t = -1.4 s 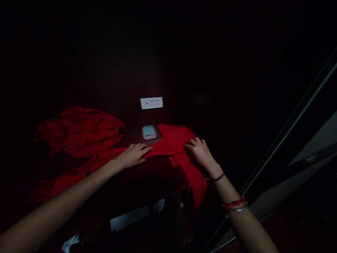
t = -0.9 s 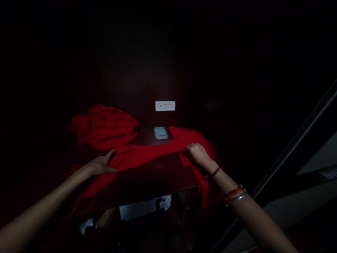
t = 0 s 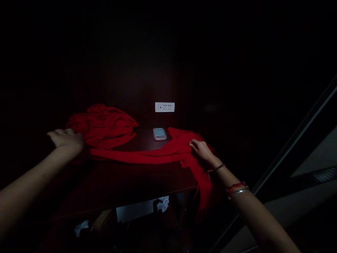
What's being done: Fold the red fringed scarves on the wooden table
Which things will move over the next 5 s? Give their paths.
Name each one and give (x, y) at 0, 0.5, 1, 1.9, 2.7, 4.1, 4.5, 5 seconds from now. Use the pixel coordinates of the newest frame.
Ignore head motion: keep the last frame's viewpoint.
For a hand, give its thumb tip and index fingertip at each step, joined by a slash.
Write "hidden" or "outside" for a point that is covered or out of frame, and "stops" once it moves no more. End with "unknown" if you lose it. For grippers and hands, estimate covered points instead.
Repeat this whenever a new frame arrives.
long red fringed scarf: (152, 156) (148, 159) (148, 161) (148, 160) (146, 161) (148, 161) (150, 160) (151, 160)
left hand: (87, 145)/(81, 137) (174, 166)/(179, 155) (177, 160)/(187, 151) (170, 161)/(185, 152) (169, 155)/(175, 151) (180, 142)/(179, 140) (178, 140)/(180, 141) (180, 135)/(180, 135)
right hand: (190, 144)/(190, 146) (194, 154)/(194, 157) (194, 154)/(193, 157) (192, 160)/(190, 156) (193, 156)/(189, 153) (193, 155)/(193, 157) stops

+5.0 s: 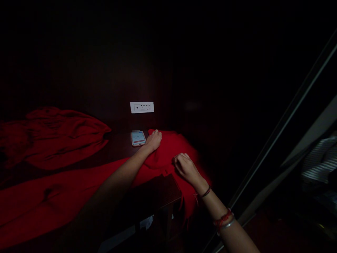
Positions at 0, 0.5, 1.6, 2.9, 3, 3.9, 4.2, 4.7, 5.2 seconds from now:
long red fringed scarf: (125, 173) (123, 172) (121, 173) (119, 173) (118, 173) (119, 180) (119, 179) (118, 180) (121, 179)
left hand: (160, 138)/(161, 138) (162, 171)/(163, 162) (156, 170)/(163, 163) (152, 166)/(157, 161) (147, 163)/(153, 158) (50, 217)/(85, 202) (4, 228)/(47, 216) outside unknown
right hand: (176, 162)/(175, 165) (176, 162)/(173, 159) (182, 158)/(178, 156) (170, 167)/(168, 166) (171, 166)/(170, 166) stops

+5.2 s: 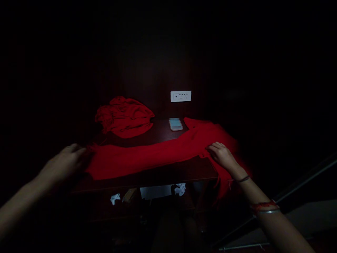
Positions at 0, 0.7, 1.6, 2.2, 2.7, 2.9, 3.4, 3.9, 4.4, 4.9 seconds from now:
right hand: (209, 150)/(206, 150) (200, 156)/(195, 152) (177, 154)/(175, 154) (177, 155)/(175, 155) (193, 156)/(188, 155) (186, 152)/(183, 150) (176, 156)/(174, 144) (176, 155)/(173, 147) (175, 157)/(170, 151) (175, 158)/(170, 152)

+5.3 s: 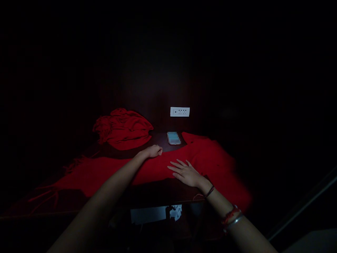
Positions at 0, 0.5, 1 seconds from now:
left hand: (157, 153)/(159, 155) (160, 154)/(163, 152) (138, 166)/(141, 159)

